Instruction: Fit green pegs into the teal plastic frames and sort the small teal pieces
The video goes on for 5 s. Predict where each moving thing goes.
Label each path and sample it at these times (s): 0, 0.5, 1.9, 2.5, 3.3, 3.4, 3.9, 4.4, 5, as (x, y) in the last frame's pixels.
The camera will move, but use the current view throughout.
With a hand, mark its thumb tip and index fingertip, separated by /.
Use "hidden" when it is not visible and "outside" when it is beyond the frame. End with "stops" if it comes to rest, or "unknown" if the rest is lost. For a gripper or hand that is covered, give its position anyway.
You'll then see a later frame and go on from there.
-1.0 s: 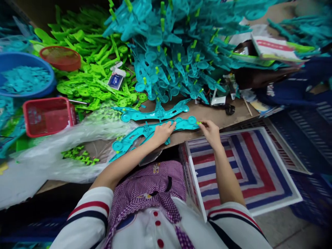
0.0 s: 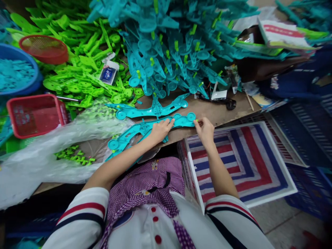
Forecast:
long teal plastic frame: (162, 129) (162, 131) (162, 131) (162, 131) (162, 131) (162, 131) (162, 133) (159, 116) (158, 117)
left hand: (172, 126)/(174, 121) (171, 112)/(172, 117) (172, 110)/(171, 109) (171, 110)/(171, 108) (173, 96)/(175, 99) (175, 97)/(177, 99) (178, 130)/(173, 122) (167, 116)/(162, 112) (166, 120)/(164, 111)
right hand: (194, 120)/(196, 124) (166, 127)/(166, 120) (188, 101)/(186, 100) (184, 98)/(182, 98) (178, 105)/(177, 102) (174, 109)/(172, 107) (195, 117)/(195, 112) (199, 122)/(199, 118) (182, 120)/(183, 123)

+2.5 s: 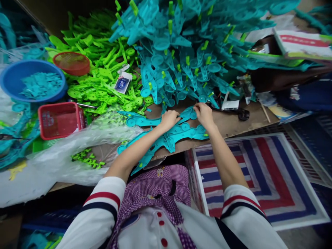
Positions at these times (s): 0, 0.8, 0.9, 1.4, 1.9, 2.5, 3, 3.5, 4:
long teal plastic frame: (169, 139) (169, 139) (169, 139) (170, 141) (167, 124) (166, 125) stops
left hand: (179, 118)/(179, 117) (182, 105)/(184, 108) (184, 107)/(186, 108) (186, 139)/(181, 131) (175, 124)/(171, 120) (174, 128)/(172, 119) (174, 128)/(172, 120) (174, 128)/(173, 120) (177, 129)/(173, 123)
right hand: (193, 107)/(191, 107) (186, 115)/(186, 112) (183, 119)/(181, 116) (204, 128)/(205, 122) (209, 134)/(209, 129) (190, 129)/(191, 133) (186, 129)/(188, 132) (184, 132)/(186, 135) (184, 134)/(186, 132)

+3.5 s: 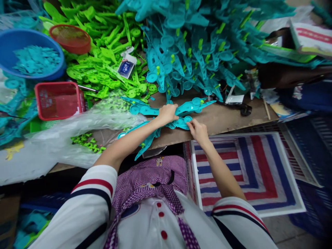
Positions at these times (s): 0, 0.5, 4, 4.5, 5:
long teal plastic frame: (168, 109) (168, 109) outside outside hidden
long teal plastic frame: (157, 126) (156, 127) hidden outside hidden
long teal plastic frame: (169, 116) (169, 117) hidden outside hidden
left hand: (177, 118)/(176, 111) (180, 120)/(176, 113) (186, 170)/(185, 169) (181, 152)/(183, 152) (148, 174)/(151, 171)

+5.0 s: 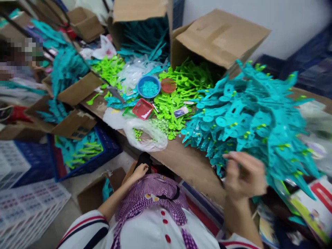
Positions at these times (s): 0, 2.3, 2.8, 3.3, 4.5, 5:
open cardboard box of teal pieces: (60, 119) (60, 119) (60, 119) (60, 119) (52, 112) (53, 113)
left hand: (147, 169)/(149, 168) (80, 187)/(81, 187) (82, 184)/(85, 185) (50, 145)/(49, 147) (46, 128)/(51, 131) outside

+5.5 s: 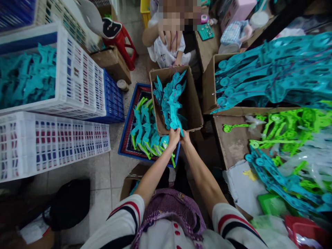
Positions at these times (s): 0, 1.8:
open cardboard box of teal pieces: (176, 99) (176, 126)
short teal plastic piece: (173, 114) (160, 152)
left hand: (176, 126)/(177, 125) (143, 192)/(141, 197)
right hand: (179, 128)/(181, 129) (192, 159)/(194, 158)

